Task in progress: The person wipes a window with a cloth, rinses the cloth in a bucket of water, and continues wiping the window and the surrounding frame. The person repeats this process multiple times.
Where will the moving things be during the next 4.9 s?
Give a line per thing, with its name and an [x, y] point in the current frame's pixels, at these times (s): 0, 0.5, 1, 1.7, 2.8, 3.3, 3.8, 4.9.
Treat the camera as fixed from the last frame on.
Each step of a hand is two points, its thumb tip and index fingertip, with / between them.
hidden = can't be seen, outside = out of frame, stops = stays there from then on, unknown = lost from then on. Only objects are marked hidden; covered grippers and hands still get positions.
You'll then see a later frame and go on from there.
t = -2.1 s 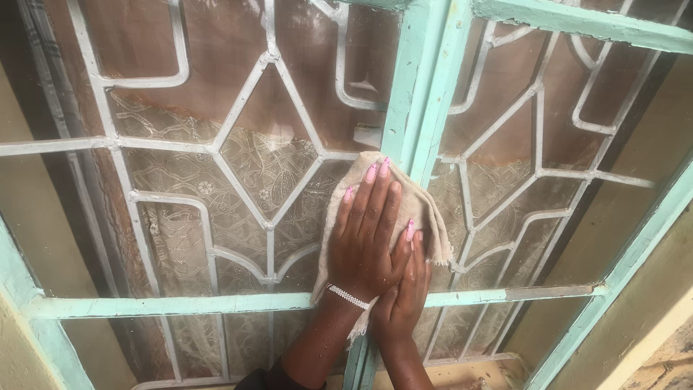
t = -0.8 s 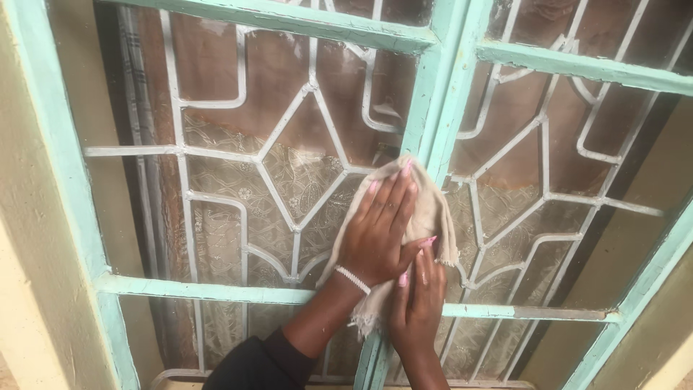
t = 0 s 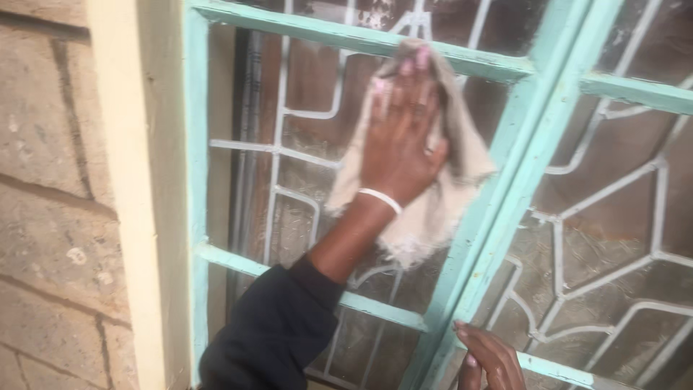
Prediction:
beige cleaning cloth: [417, 157] [420, 140] [274, 221] [374, 95] [372, 308] [370, 313] [300, 290] [284, 296]
left hand: [443, 138]/[432, 85] [302, 146]/[308, 108] [191, 215]/[194, 193] [221, 232]/[222, 216] [182, 220]/[188, 210] [218, 234]/[223, 224] [269, 245]/[273, 235] [248, 252]/[255, 243]
right hand: [474, 345]/[462, 331] [371, 101]/[422, 71] [241, 233]/[245, 204] [339, 102]/[359, 58] [351, 304]/[352, 282] [356, 306]/[372, 297] [290, 291]/[296, 278] [279, 281]/[274, 271]

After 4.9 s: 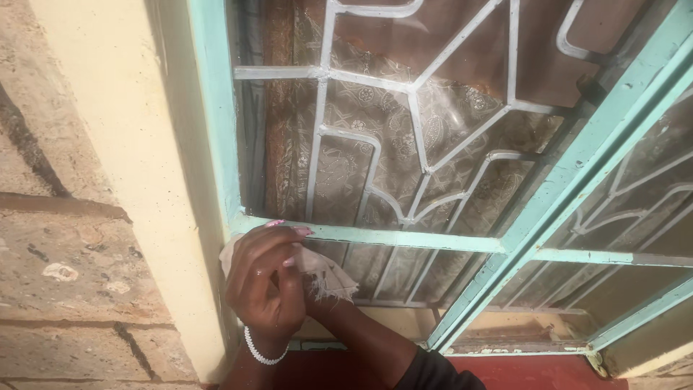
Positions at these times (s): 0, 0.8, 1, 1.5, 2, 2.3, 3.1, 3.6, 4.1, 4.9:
beige cleaning cloth: [309, 269] [462, 282] [604, 244] [607, 272] [612, 297] [661, 298] [519, 286] [569, 291] [637, 313] [570, 326]
left hand: [284, 259]/[295, 248] [420, 257]/[431, 248] [494, 246]/[502, 233] [548, 246]/[544, 214] [536, 238]/[531, 206] [543, 237]/[534, 204] [585, 271]/[555, 208] [534, 256]/[543, 230] [526, 268]/[521, 231] [526, 269]/[523, 233]
right hand: [297, 253]/[288, 243] [450, 286]/[457, 264] [523, 242]/[564, 226] [571, 279]/[570, 268] [595, 288]/[629, 283] [640, 292]/[643, 288] [479, 293]/[485, 277] [532, 279]/[554, 272] [637, 304]/[668, 313] [594, 295]/[599, 301]

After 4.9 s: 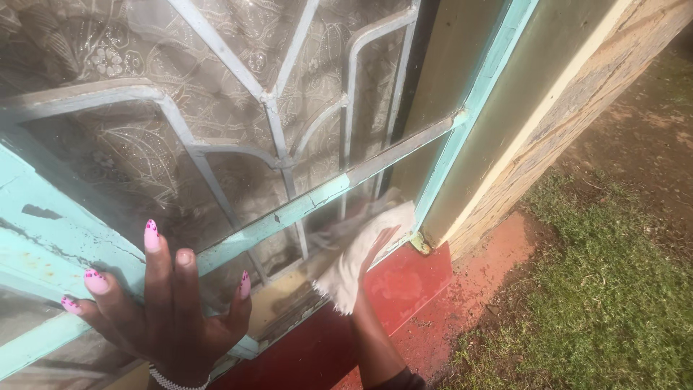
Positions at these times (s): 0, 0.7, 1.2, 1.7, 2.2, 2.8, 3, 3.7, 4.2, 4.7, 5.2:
beige cleaning cloth: [357, 247] [290, 290] [302, 318] [397, 280] [409, 282] [406, 284] [409, 276] [399, 280] [410, 269] [388, 287] [299, 357]
left hand: [234, 279]/[181, 252] [236, 268]/[191, 241] [231, 266]/[186, 239] [220, 265]/[185, 236] [209, 271]/[177, 240] [210, 272]/[172, 248] [210, 273]/[172, 250] [273, 323]/[259, 306] outside/[244, 375] outside outside
right hand: [364, 202]/[375, 198] [291, 276]/[299, 262] [297, 299]/[303, 282] [371, 274]/[379, 260] [391, 292]/[393, 273] [393, 290]/[392, 277] [399, 284]/[399, 271] [388, 278]/[388, 276] [394, 266]/[419, 250] [368, 287]/[385, 269] [274, 367]/[297, 332]

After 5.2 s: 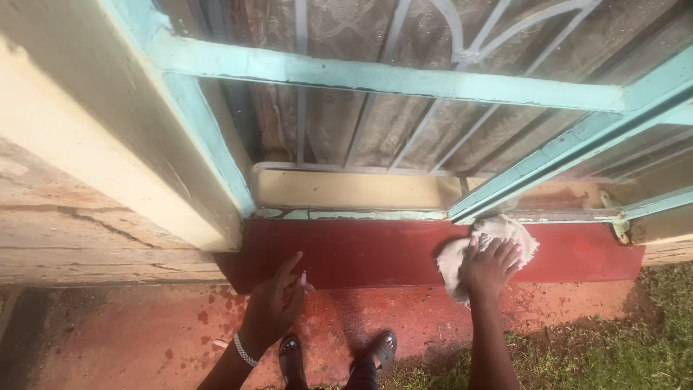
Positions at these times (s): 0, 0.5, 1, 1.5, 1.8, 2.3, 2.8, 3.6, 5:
beige cleaning cloth: [485, 251] [317, 305] [285, 257] [268, 301] [350, 263] [280, 306] [286, 303] [449, 285] [566, 267]
left hand: [305, 286]/[300, 254] [238, 297]/[231, 266] [213, 300]/[205, 271] [199, 303]/[192, 276] [199, 303]/[195, 279] [242, 296]/[241, 275] [210, 292]/[203, 273] [187, 294]/[184, 279] [477, 269]/[481, 243]
right hand: [465, 242]/[490, 234] [344, 285]/[330, 279] [249, 300]/[261, 251] [261, 312]/[249, 300] [354, 267]/[352, 243] [270, 301]/[261, 290] [286, 310]/[268, 309] [461, 305]/[449, 289] [552, 271]/[543, 262]

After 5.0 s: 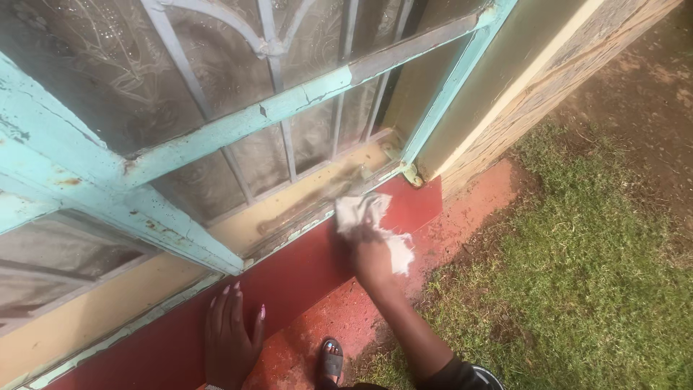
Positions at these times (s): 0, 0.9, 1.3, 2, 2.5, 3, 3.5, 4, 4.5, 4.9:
beige cleaning cloth: [372, 227] [342, 272] [419, 199] [436, 200] [369, 237] [260, 299] outside [309, 355] outside outside
left hand: [260, 312]/[237, 291] [259, 313]/[235, 292] [260, 312]/[238, 289] [257, 311]/[237, 290] [258, 316]/[236, 292] [154, 384]/[132, 371] outside outside outside outside
right hand: [361, 240]/[353, 234] [365, 256]/[353, 252] [403, 203]/[405, 193] [443, 202]/[447, 192] [391, 240]/[391, 226] [266, 304]/[257, 292] outside [278, 371]/[283, 357] outside outside

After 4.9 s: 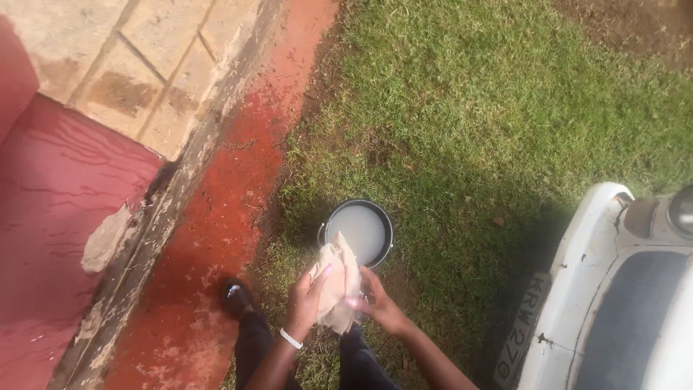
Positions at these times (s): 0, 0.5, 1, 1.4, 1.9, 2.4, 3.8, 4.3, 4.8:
beige cleaning cloth: [337, 282] [387, 258] [381, 210] [378, 215] [386, 217] [379, 202] [379, 181] [385, 193] [385, 199]
left hand: [329, 272]/[328, 260] [367, 233]/[360, 231] [377, 216]/[369, 207] [383, 204]/[387, 208] [380, 203]/[382, 207] [370, 204]/[369, 205] [373, 199]/[371, 188] [369, 204]/[371, 196] [370, 215]/[373, 208]
right hand: [353, 297]/[362, 270] [419, 259]/[415, 263] [383, 220]/[391, 210] [370, 212]/[376, 210] [395, 193]/[392, 205] [390, 199]/[390, 206] [379, 198]/[380, 198] [392, 206]/[387, 194] [396, 219]/[390, 207]

